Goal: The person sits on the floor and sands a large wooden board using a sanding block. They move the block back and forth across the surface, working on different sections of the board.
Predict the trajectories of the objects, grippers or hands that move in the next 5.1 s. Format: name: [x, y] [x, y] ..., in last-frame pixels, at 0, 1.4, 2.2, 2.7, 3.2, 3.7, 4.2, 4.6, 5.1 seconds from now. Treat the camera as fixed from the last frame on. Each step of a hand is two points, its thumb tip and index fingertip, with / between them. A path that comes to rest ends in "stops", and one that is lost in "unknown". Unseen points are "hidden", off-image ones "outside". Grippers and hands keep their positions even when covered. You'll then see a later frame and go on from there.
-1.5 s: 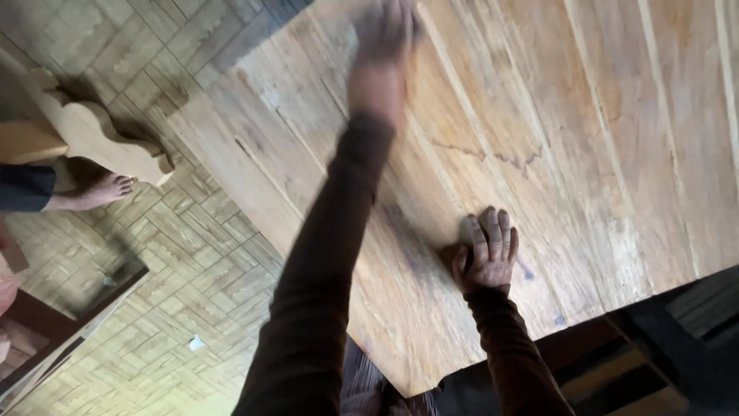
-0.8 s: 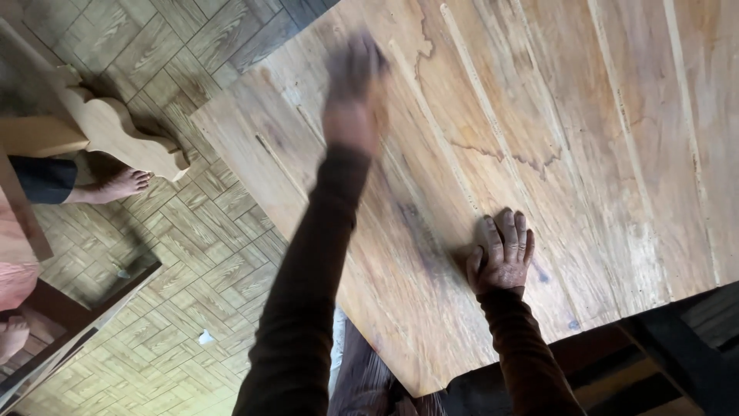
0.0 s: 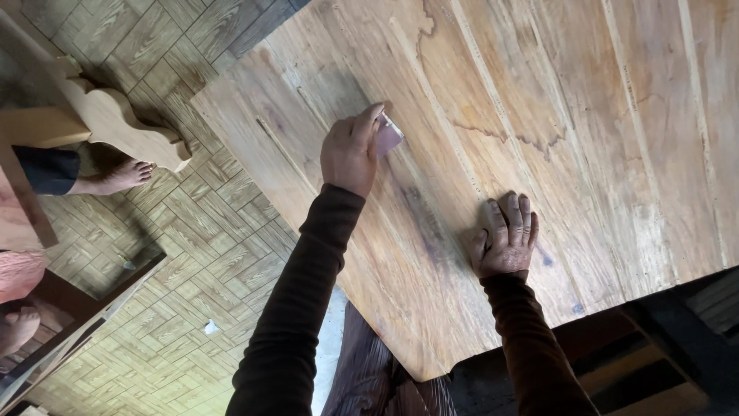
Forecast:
small folded sandpaper block: [386, 133] [369, 136] [378, 137] [376, 130] [371, 122] [412, 244] [460, 283] [528, 206] [497, 203]
left hand: [376, 122]/[380, 103] [379, 164]/[395, 139] [379, 164]/[396, 142] [382, 160]/[395, 132] [368, 131]/[368, 93] [406, 235]/[400, 213] [446, 275]/[447, 274] [385, 237]/[368, 222] [383, 233]/[367, 215]
right hand: [481, 232]/[491, 203] [481, 232]/[491, 204] [482, 232]/[493, 205] [482, 233]/[492, 205] [486, 234]/[493, 209] [481, 238]/[488, 216] [463, 276]/[467, 280] [528, 203]/[527, 211] [489, 212]/[495, 215]

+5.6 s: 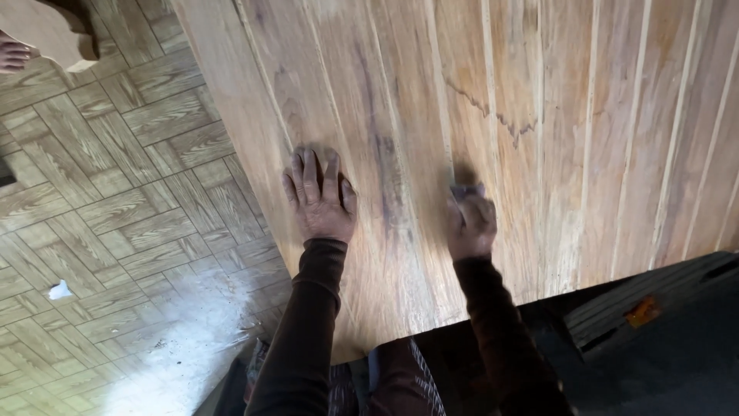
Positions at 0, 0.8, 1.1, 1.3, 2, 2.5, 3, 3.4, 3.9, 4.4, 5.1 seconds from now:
small folded sandpaper block: [465, 192] [468, 96] [458, 195] [452, 181] [444, 116] [433, 95] [392, 118] [386, 218] [379, 181] [381, 83] [384, 148]
right hand: [446, 199]/[454, 205] [451, 99]/[457, 114] [444, 205]/[452, 213] [440, 192]/[447, 197] [441, 130]/[445, 138] [422, 106]/[430, 128] [376, 124]/[390, 135] [368, 227]/[374, 230] [366, 196]/[376, 191] [370, 104]/[383, 87] [368, 162]/[386, 149]

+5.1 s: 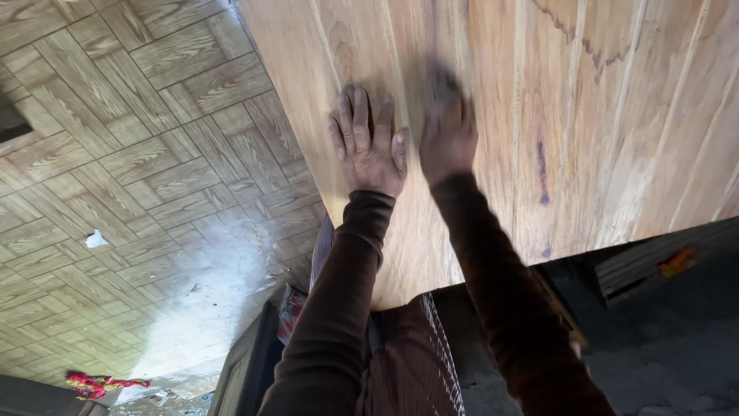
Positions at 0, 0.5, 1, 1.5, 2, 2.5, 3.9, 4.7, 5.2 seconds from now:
small folded sandpaper block: [443, 88] [432, 183] [416, 75] outside outside hidden outside outside outside
left hand: [404, 131]/[389, 96] [342, 141]/[316, 115] [338, 133]/[312, 104] [332, 132]/[306, 105] [333, 129]/[305, 102] [332, 128]/[304, 101] [339, 132]/[313, 103] stops
right hand: [425, 104]/[445, 89] [420, 197]/[419, 191] [401, 89]/[406, 92] outside outside unknown

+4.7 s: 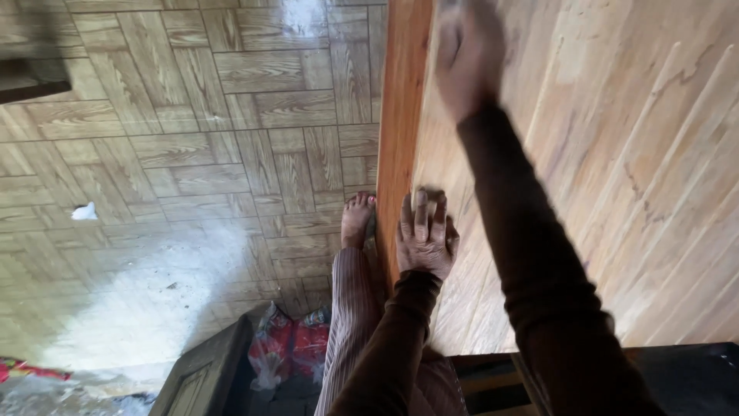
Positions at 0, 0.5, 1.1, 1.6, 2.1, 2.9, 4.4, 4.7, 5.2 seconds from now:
small folded sandpaper block: [456, 7] [447, 82] [468, 42] [558, 219] hidden hidden [486, 268] [509, 223] [475, 308]
right hand: [448, 24]/[456, 10] [429, 99]/[435, 105] [452, 56]/[461, 48] [554, 224]/[551, 225] unknown

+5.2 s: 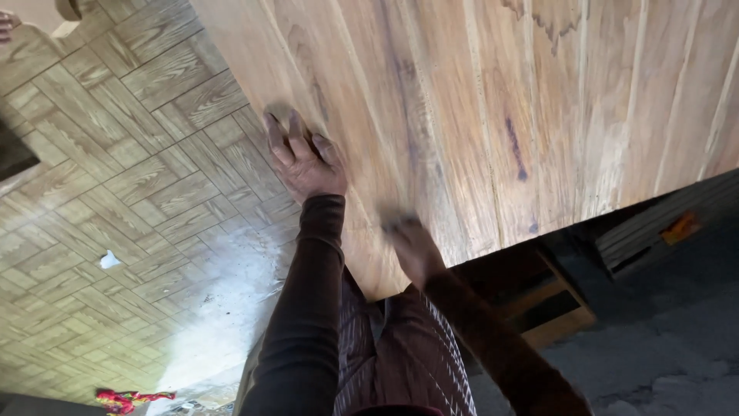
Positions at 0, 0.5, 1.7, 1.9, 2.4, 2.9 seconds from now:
small folded sandpaper block: [400, 223] [387, 30] [465, 213] [459, 202] [453, 136] [466, 216]
right hand: [388, 232]/[380, 224] [402, 64]/[388, 74] [459, 219]/[453, 215] [462, 209]/[453, 202] [446, 152]/[448, 131] [462, 227]/[455, 216]

